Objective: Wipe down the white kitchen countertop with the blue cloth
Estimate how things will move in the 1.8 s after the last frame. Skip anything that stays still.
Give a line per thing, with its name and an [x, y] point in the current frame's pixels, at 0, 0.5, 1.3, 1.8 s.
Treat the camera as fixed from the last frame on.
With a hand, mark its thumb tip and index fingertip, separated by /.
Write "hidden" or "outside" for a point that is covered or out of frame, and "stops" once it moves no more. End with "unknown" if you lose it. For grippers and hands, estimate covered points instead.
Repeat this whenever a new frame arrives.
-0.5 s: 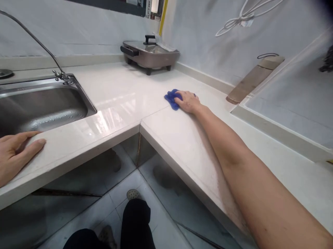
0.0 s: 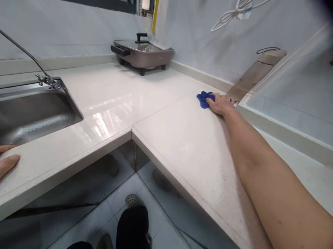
blue cloth: [205, 99] [195, 104] [208, 161] [222, 125]
right hand: [206, 98]/[210, 96] [194, 105]/[201, 102] [210, 170]/[209, 150] [220, 126]/[233, 125]

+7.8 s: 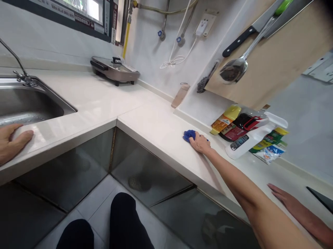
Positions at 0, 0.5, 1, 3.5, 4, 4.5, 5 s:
blue cloth: [189, 136] [169, 119] [130, 116] [156, 131] [182, 137] [163, 118] [128, 109]
right hand: [190, 138]/[195, 135] [169, 120]/[174, 119] [131, 118]/[133, 111] [158, 134]/[160, 127] [184, 140]/[186, 134] [163, 119]/[169, 118] [128, 110]/[134, 107]

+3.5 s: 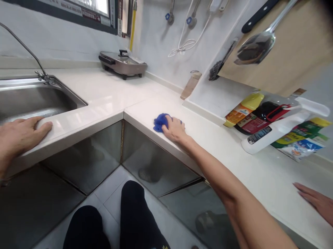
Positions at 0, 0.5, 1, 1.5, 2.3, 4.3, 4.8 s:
blue cloth: [162, 122] [191, 129] [171, 109] [135, 101] [132, 117] [123, 98] [161, 99]
right hand: [164, 125]/[166, 118] [192, 132]/[195, 126] [170, 110]/[177, 109] [135, 102]/[141, 100] [134, 121]/[134, 110] [124, 98]/[122, 93] [160, 99]/[163, 96]

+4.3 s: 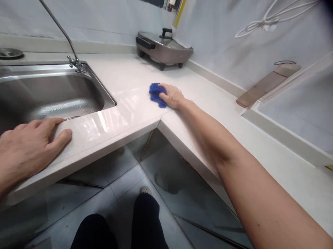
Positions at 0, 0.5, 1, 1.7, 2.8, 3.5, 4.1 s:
blue cloth: [157, 94] [208, 100] [213, 115] [220, 173] [223, 171] [250, 158] [186, 110]
right hand: [160, 94]/[157, 86] [207, 100]/[211, 96] [215, 117]/[218, 108] [224, 185]/[219, 158] [232, 178]/[224, 155] [254, 164]/[253, 149] [186, 112]/[193, 107]

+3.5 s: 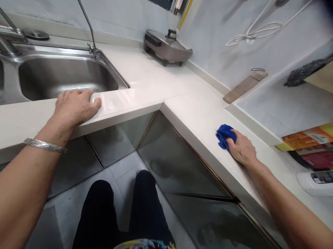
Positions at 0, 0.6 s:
blue cloth: [225, 136] [182, 99]
right hand: [227, 138]/[228, 130] [182, 100]/[188, 98]

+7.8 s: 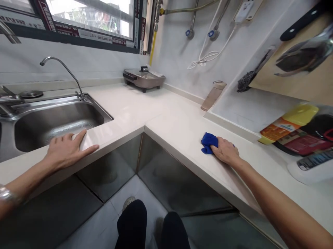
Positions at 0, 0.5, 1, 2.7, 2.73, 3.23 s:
blue cloth: [209, 142] [179, 108] [139, 105] [106, 95] [107, 96] [129, 120]
right hand: [211, 144]/[214, 141] [179, 109]/[183, 108] [140, 107]/[141, 102] [107, 95]/[108, 92] [109, 96]/[109, 92] [134, 125]/[128, 110]

